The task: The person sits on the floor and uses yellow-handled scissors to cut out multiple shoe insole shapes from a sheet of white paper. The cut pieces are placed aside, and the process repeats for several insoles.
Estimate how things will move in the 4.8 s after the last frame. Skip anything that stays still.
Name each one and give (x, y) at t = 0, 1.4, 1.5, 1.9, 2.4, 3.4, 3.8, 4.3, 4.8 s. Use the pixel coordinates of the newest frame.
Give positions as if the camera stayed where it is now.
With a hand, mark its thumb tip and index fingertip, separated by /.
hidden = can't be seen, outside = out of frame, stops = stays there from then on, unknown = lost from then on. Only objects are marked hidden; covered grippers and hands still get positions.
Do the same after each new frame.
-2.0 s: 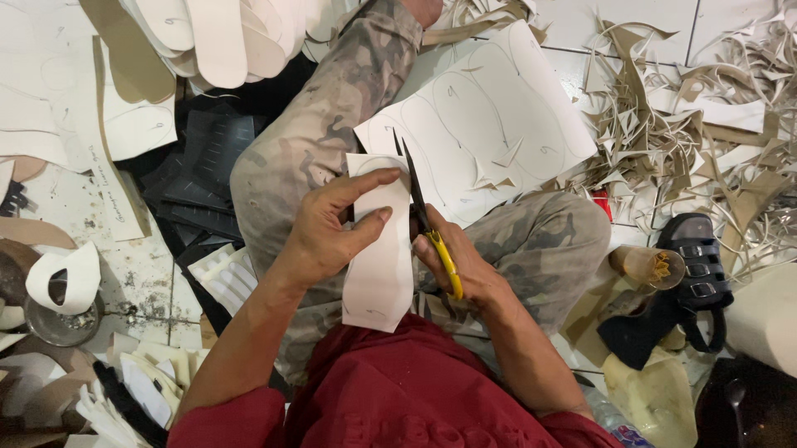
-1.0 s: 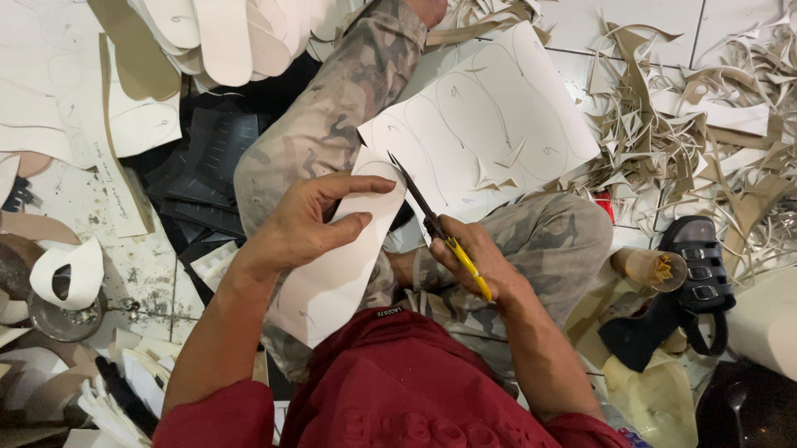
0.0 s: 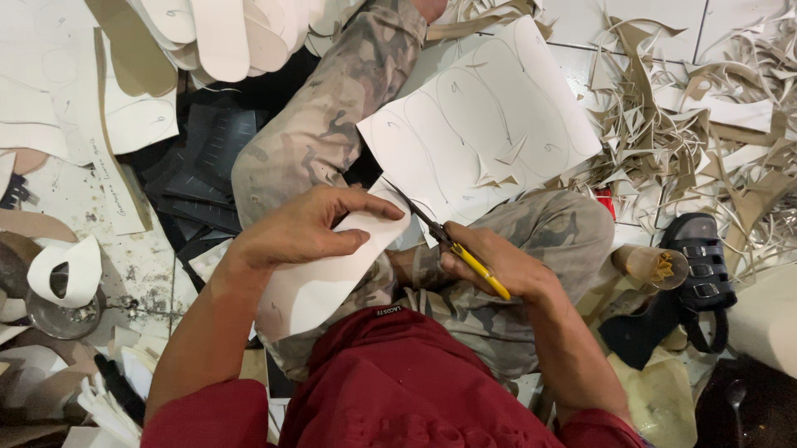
yellow-handled scissors: (447, 239) (461, 238) (461, 237) (466, 236) (465, 240) (459, 248) (464, 262) (472, 265) (474, 278)
white paper insole piece: (329, 265) (384, 134) (384, 139) (383, 135) (374, 114) (382, 100) (394, 116) (407, 133) (401, 150)
left hand: (364, 240)/(398, 216) (461, 190)/(445, 156) (466, 190)/(449, 156) (454, 190)/(433, 154) (431, 183)/(416, 135) (422, 180)/(410, 118) (413, 182)/(405, 119) (431, 205)/(424, 145) (412, 170)/(401, 110)
right hand: (440, 259)/(451, 252) (457, 251)/(432, 247) (453, 243)/(435, 246) (459, 244)/(442, 259) (460, 248)/(452, 261) (454, 257)/(452, 264) (441, 263)/(437, 250) (447, 252)/(448, 267) (445, 269)/(445, 285)

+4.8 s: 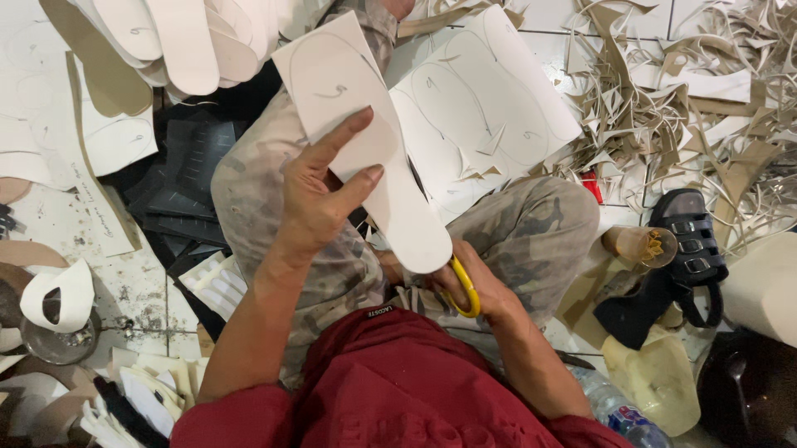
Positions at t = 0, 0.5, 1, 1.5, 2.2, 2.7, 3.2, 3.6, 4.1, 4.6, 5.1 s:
yellow-handled scissors: (458, 271) (461, 291) (441, 224) (449, 220) (446, 227) (447, 223) (451, 226) (451, 231) (458, 242) (449, 249) (465, 216)
white paper insole piece: (366, 149) (383, 166) (390, 184) (401, 198) (397, 223) (388, 230) (380, 236) (355, 245) (338, 257) (333, 266) (294, 74)
left hand: (379, 169)/(362, 109) (396, 187)/(381, 131) (393, 184)/(383, 138) (410, 203)/(404, 148) (408, 202)/(402, 156) (403, 209)/(407, 162) (397, 217)/(412, 175) (376, 223)/(400, 185) (364, 236)/(395, 205) (370, 243)/(396, 221) (298, 133)/(277, 112)
right hand: (428, 265)/(431, 281) (439, 272)/(419, 240) (435, 229)/(424, 236) (444, 220)/(426, 232) (437, 240)/(436, 237) (442, 231)/(442, 240) (443, 234)/(441, 238) (446, 238)/(454, 245) (447, 256)/(465, 261) (440, 259)/(460, 268) (453, 215)/(450, 235)

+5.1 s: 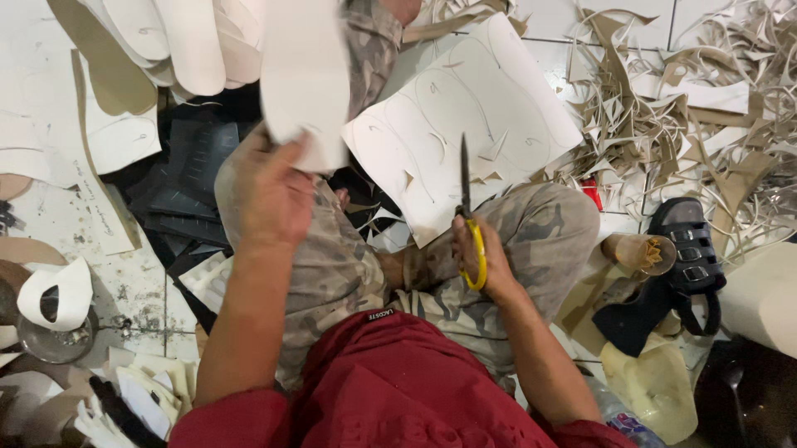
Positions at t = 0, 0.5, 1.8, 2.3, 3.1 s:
yellow-handled scissors: (468, 219) (441, 226) (453, 230) (454, 230) (466, 194)
white paper insole piece: (304, 75) (316, 162) (305, 136) (309, 133) (267, 76)
left hand: (306, 133)/(285, 112) (414, 190)/(396, 166) (397, 197)/(385, 159) (395, 206)/(386, 165) (319, 154)/(306, 148)
right hand: (456, 218)/(453, 238) (433, 237)/(409, 233) (451, 243)/(453, 248) (449, 242)/(453, 243) (463, 194)/(451, 221)

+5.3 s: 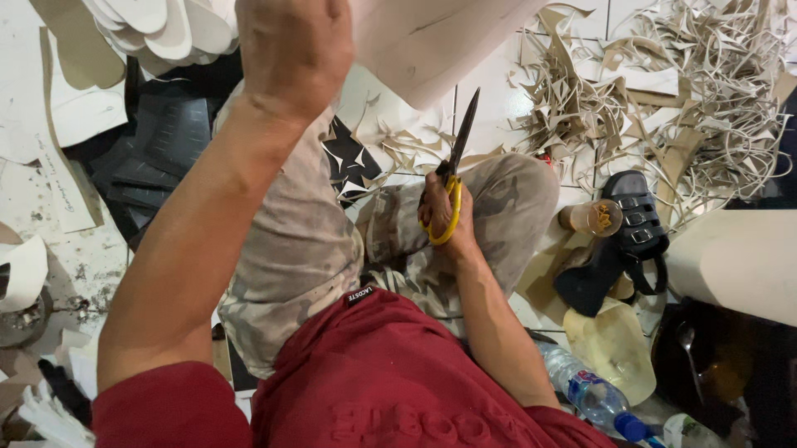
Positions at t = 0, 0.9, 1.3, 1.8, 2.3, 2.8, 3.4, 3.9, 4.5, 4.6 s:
yellow-handled scissors: (451, 174) (459, 232) (449, 224) (445, 226) (438, 227) (439, 226) (471, 195) (504, 105) (580, 104) (556, 146)
large white sheet with traced insole outlines: hidden (333, 40) (332, 32) (347, 50) (355, 58) (367, 69) (279, 63) (259, 127) (396, 70) (409, 79)
right hand: (431, 174)/(431, 201) (434, 234)/(436, 251) (424, 227)/(428, 235) (418, 228)/(420, 247) (412, 230)/(421, 241) (411, 236)/(420, 244) (483, 201)/(431, 202) (456, 102)/(475, 109) (550, 101)/(558, 111) (525, 150)/(534, 153)

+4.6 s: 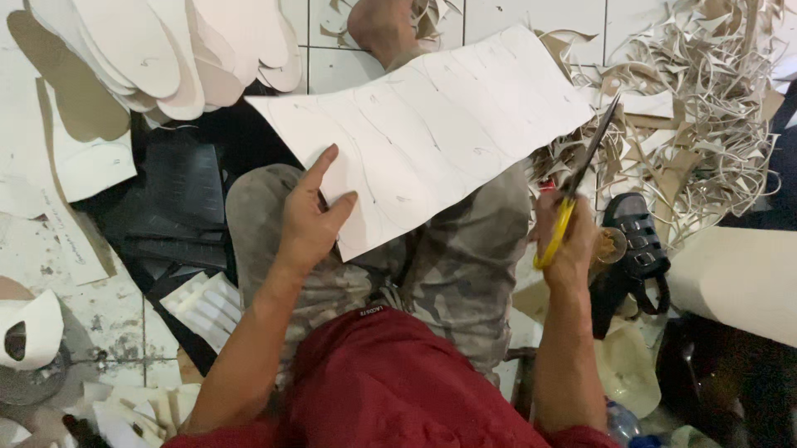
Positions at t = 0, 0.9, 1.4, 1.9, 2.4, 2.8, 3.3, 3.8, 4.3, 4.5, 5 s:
yellow-handled scissors: (570, 197) (449, 282) (447, 278) (445, 272) (447, 289) (447, 293) (440, 275) (428, 281) (437, 275) (427, 268) (431, 243)
large white sheet with traced insole outlines: (426, 137) (432, 110) (431, 112) (429, 123) (435, 128) (436, 135) (441, 138) (436, 139) (428, 141) (430, 140) (442, 139)
left hand: (352, 199)/(333, 151) (405, 193)/(407, 122) (404, 198)/(404, 131) (407, 209)/(404, 139) (392, 192)/(382, 123) (396, 203)/(388, 144) (399, 212)/(392, 151) (348, 174)/(333, 121) (333, 160)/(322, 97) (346, 169)/(332, 103) (357, 185)/(339, 120)
right hand: (541, 201)/(548, 201) (442, 291)/(434, 296) (436, 288)/(439, 300) (433, 274)/(442, 288) (427, 285)/(427, 294) (419, 277)/(432, 287) (421, 284)/(427, 308) (426, 297)/(397, 308) (451, 302)/(422, 298) (439, 279)/(415, 298) (433, 244)/(405, 264)

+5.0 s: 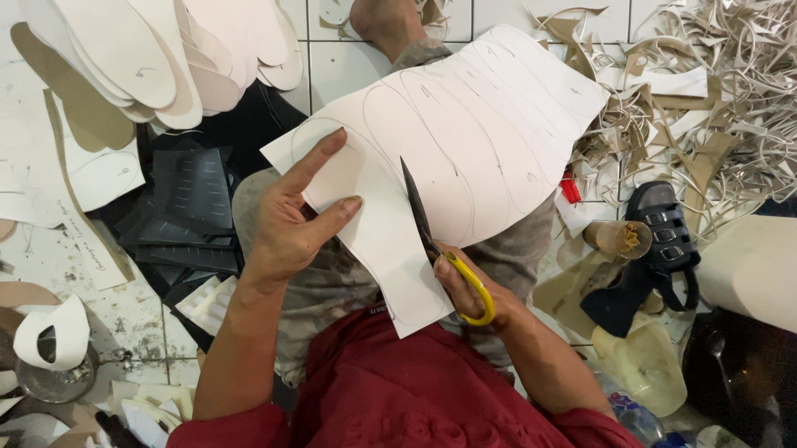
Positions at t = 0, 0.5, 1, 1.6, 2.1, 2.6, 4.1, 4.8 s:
yellow-handled scissors: (438, 251) (443, 249) (425, 229) (399, 244) (409, 252) (415, 249) (437, 247) (448, 227)
large white sheet with traced insole outlines: (442, 149) (454, 149) (471, 139) (483, 144) stops
white paper insole piece: hidden hidden (362, 236) (327, 233) (347, 221) (345, 225) (338, 253) (314, 229)
left hand: (355, 200)/(332, 132) (353, 202)/(332, 131) (351, 219)/(337, 150) (331, 207)/(311, 164) (354, 206)/(333, 169) (355, 212)/(330, 167) (355, 237)/(363, 195) (292, 191)/(322, 141)
right hand: (440, 253)/(411, 273) (438, 256)/(447, 288) (417, 235)/(425, 258) (399, 255)/(386, 274) (402, 264)/(396, 265) (415, 256)/(413, 271) (433, 253)/(440, 262) (439, 235)/(439, 262)

